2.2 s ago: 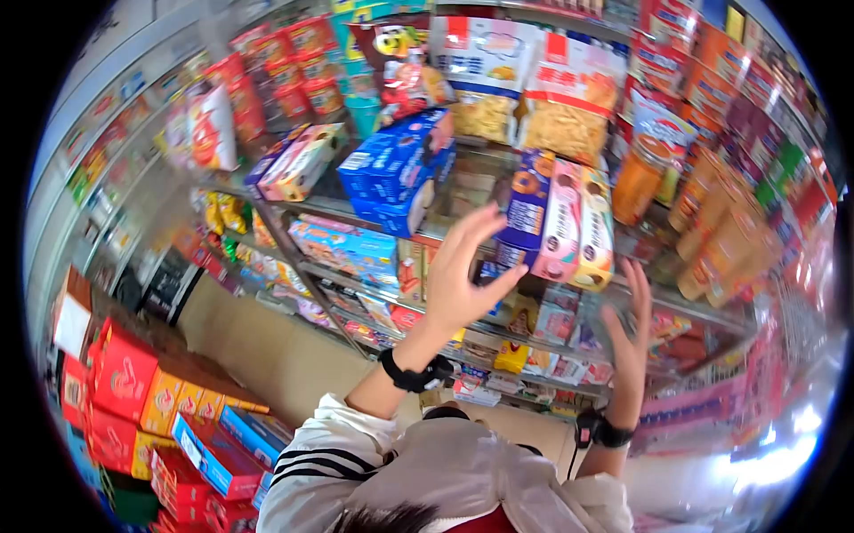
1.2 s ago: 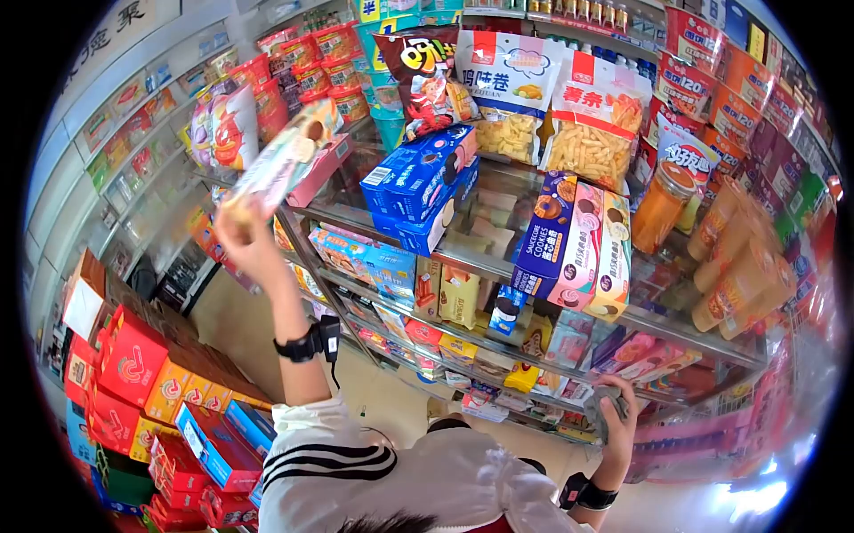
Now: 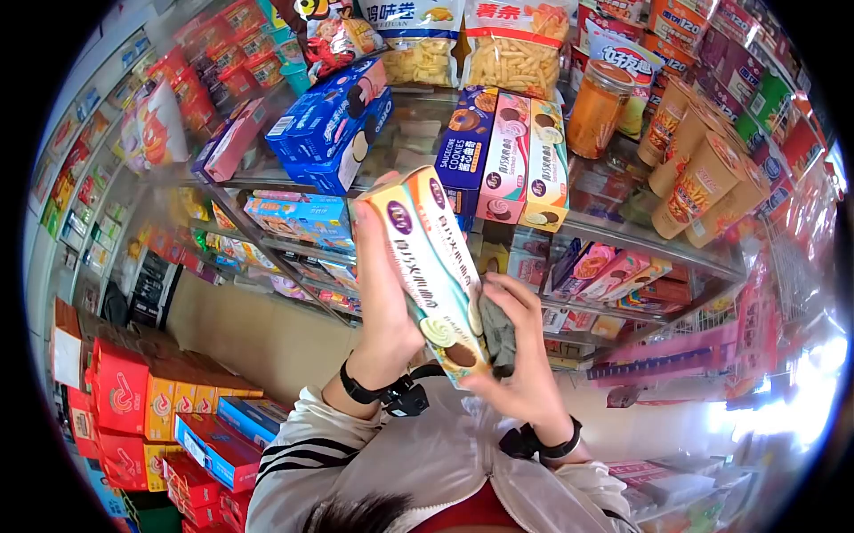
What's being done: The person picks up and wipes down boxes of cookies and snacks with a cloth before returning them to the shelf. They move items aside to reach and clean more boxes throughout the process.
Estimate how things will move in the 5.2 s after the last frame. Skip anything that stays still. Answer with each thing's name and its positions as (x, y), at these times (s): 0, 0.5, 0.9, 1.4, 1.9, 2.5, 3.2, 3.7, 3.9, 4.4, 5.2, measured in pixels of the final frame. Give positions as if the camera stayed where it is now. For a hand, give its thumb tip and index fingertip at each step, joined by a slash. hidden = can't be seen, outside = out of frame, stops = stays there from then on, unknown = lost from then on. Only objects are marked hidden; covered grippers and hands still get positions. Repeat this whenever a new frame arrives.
yellow and white sandwich cookie box: (430, 273) (458, 266) (497, 287) (417, 252) (456, 257) (468, 260) (500, 283) (560, 359) (525, 307) (562, 215) (552, 139)
grey cleaning cloth: (498, 330) (537, 339) (523, 332) (502, 321) (539, 366) (547, 325) (514, 367) (629, 293) (597, 360) (612, 320) hidden
left hand: (346, 204)/(413, 179) (396, 203)/(470, 216) (444, 227)/(511, 239) (356, 217)/(413, 190) (410, 211)/(485, 218) (441, 263)/(466, 239) (459, 236)/(518, 255) (533, 380)/(555, 295) (511, 361)/(553, 358) (503, 251)/(546, 222) (521, 199)/(518, 161)
right hand: (475, 348)/(493, 290) (517, 322)/(520, 289) (467, 353)/(445, 370) (474, 336)/(497, 275) (469, 398)/(471, 363) (556, 321)/(564, 277) (477, 410)/(468, 398) (671, 283)/(625, 254) (605, 400)/(554, 295) (558, 346)/(596, 251) (548, 189)/(573, 144)

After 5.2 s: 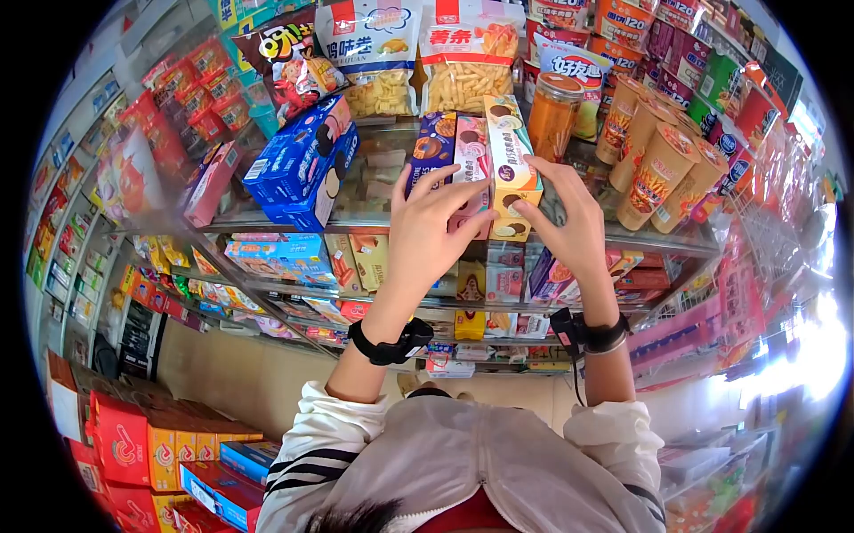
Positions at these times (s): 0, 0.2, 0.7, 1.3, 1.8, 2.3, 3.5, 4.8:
grey cleaning cloth: hidden hidden hidden hidden (556, 234) (553, 243) (553, 237) (555, 304)
left hand: (489, 215)/(482, 181) (495, 214)/(489, 181) (494, 219)/(486, 186) (496, 216)/(499, 157) (507, 223)/(490, 156) (496, 202)/(473, 139) (502, 215)/(492, 180) (206, 202)/(175, 213)
right hand: (513, 204)/(532, 158) (526, 210)/(546, 162) (529, 218)/(537, 194) (536, 212)/(537, 191) (534, 214)/(537, 188) (537, 224)/(532, 198) (530, 218)/(539, 193) (560, 270)/(555, 264)

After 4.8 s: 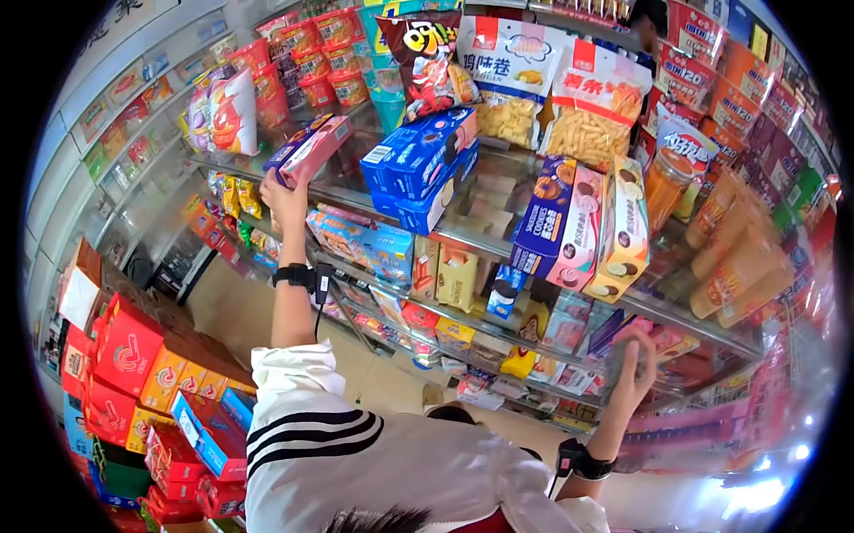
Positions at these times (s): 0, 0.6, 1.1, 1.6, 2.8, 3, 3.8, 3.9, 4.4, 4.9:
pink sandwich cookie box: (315, 151) (285, 162) (441, 342) (526, 401) (525, 418) (535, 391) (571, 359) (537, 415) (529, 377) (547, 418)
grey cleaning cloth: (618, 368) (620, 380) (529, 422) (586, 317) (581, 371) (637, 339) hidden hidden hidden hidden
left hand: (306, 166)/(271, 165) (231, 167)/(223, 170) (399, 244)/(442, 227) (519, 308)/(554, 292) (543, 341)/(567, 354) (531, 327)/(573, 349) (570, 337)/(540, 318) (556, 339)/(570, 321) (495, 294)/(570, 320) (558, 331)/(540, 319)
right hand: (633, 338)/(629, 331) (636, 355)/(631, 346) (511, 431)/(506, 413) (571, 308)/(574, 285) (570, 344)/(556, 327) (651, 311)/(644, 297) (526, 404)/(509, 393) (569, 358)/(552, 342) (578, 438)/(577, 430) (582, 362)/(570, 339)

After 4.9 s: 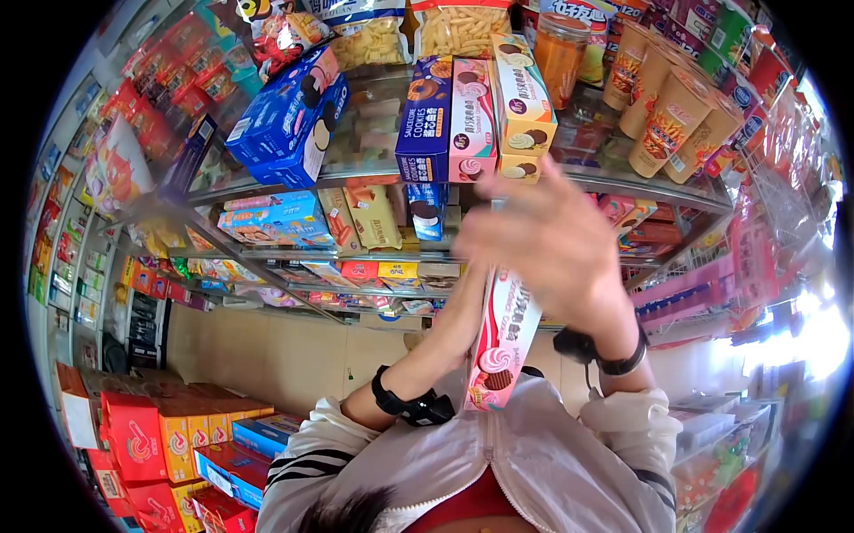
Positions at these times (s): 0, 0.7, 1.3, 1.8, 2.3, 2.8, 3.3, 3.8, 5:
pink sandwich cookie box: (506, 333) (395, 278) (448, 281) (460, 84) (470, 89) stops
purple Saucecore cookie box: (188, 159) (188, 159) (188, 159) (188, 159) (188, 159) (188, 159) (188, 159) (184, 165) (433, 297)
grey cleaning cloth: hidden (546, 301) (595, 268) (567, 208) (568, 190) (559, 193) (560, 209) (550, 204) hidden
left hand: (479, 232)/(461, 226) (233, 302)/(273, 206) (423, 362)/(423, 286) (454, 51)/(464, 49) (475, 148)/(441, 79) (474, 157)/(454, 94) (369, 132)/(342, 87) (179, 173)/(156, 188) (360, 231)/(423, 203)
right hand: (509, 257)/(479, 235) (512, 295)/(498, 241) (605, 249)/(563, 222) (549, 163)/(550, 131) (547, 155)/(556, 118) (529, 159)/(539, 126) (561, 151)/(556, 133) (564, 148)/(552, 143) (413, 328)/(377, 329)

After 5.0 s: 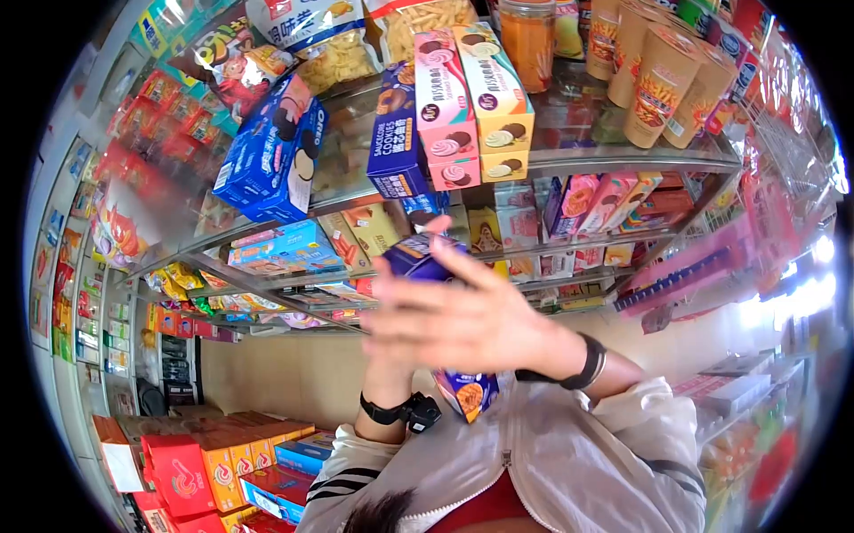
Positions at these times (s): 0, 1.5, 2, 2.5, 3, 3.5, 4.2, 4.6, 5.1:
purple Saucecore cookie box: (440, 313) (518, 303) (387, 236) (437, 234) (527, 295) (411, 244) (542, 322) (483, 253) (451, 255)
grey cleaning cloth: hidden (530, 332) (502, 319) (499, 347) (595, 261) (518, 342) (604, 315) (589, 271) (562, 308)
left hand: (350, 264)/(414, 222) (473, 261)/(505, 242) (320, 273)/(370, 218) (366, 239)/(443, 217) (499, 298)/(497, 255) (331, 251)/(409, 206) (542, 318)/(540, 274) (458, 263)/(460, 224) (412, 255)/(424, 232)
right hand: (418, 351)/(381, 359) (484, 321)/(446, 311) (483, 357)/(447, 357) (481, 381)/(453, 378) (534, 267)/(540, 209) (480, 356)/(472, 308) (563, 284)/(583, 240) (593, 242)/(578, 211) (559, 356)/(530, 269)

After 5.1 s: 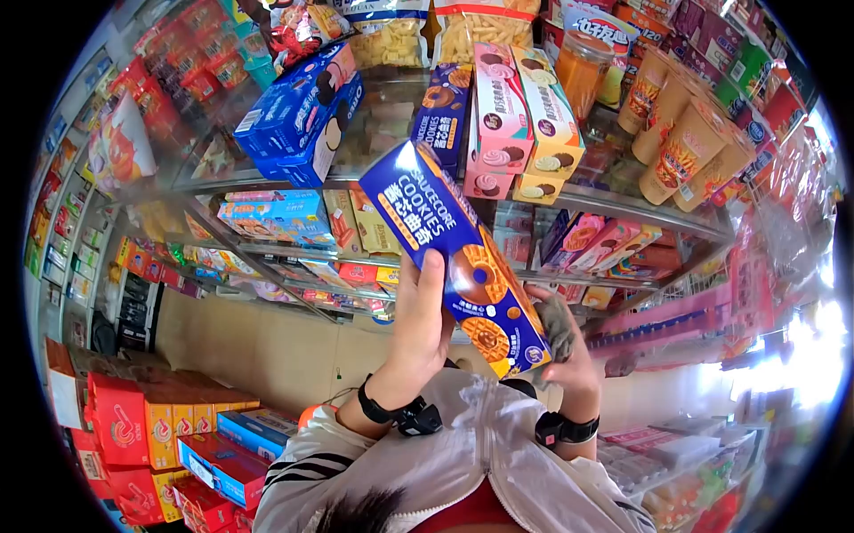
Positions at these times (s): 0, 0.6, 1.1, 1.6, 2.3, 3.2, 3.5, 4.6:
purple Saucecore cookie box: (456, 257) (506, 363) (430, 251) (427, 82) (430, 96) (409, 91) (435, 98) (437, 115)
purple Saucecore cookie box: (442, 113) (442, 113) (442, 113) (442, 113) (442, 113) (430, 118) (401, 125) (400, 104)
grey cleaning cloth: (555, 328) (596, 302) (585, 337) (577, 348) (567, 335) stops
left hand: (434, 247)/(443, 228) (462, 387)/(487, 319) (335, 318)/(356, 251) (408, 63)/(428, 55) (467, 176)/(382, 105) (422, 132)/(362, 115) (416, 162)/(396, 102) (406, 182)/(404, 121)
right hand: (549, 371)/(529, 286) (601, 329)/(583, 279) (595, 338)/(564, 312) (592, 336)/(564, 311) (578, 317)/(554, 296) stops

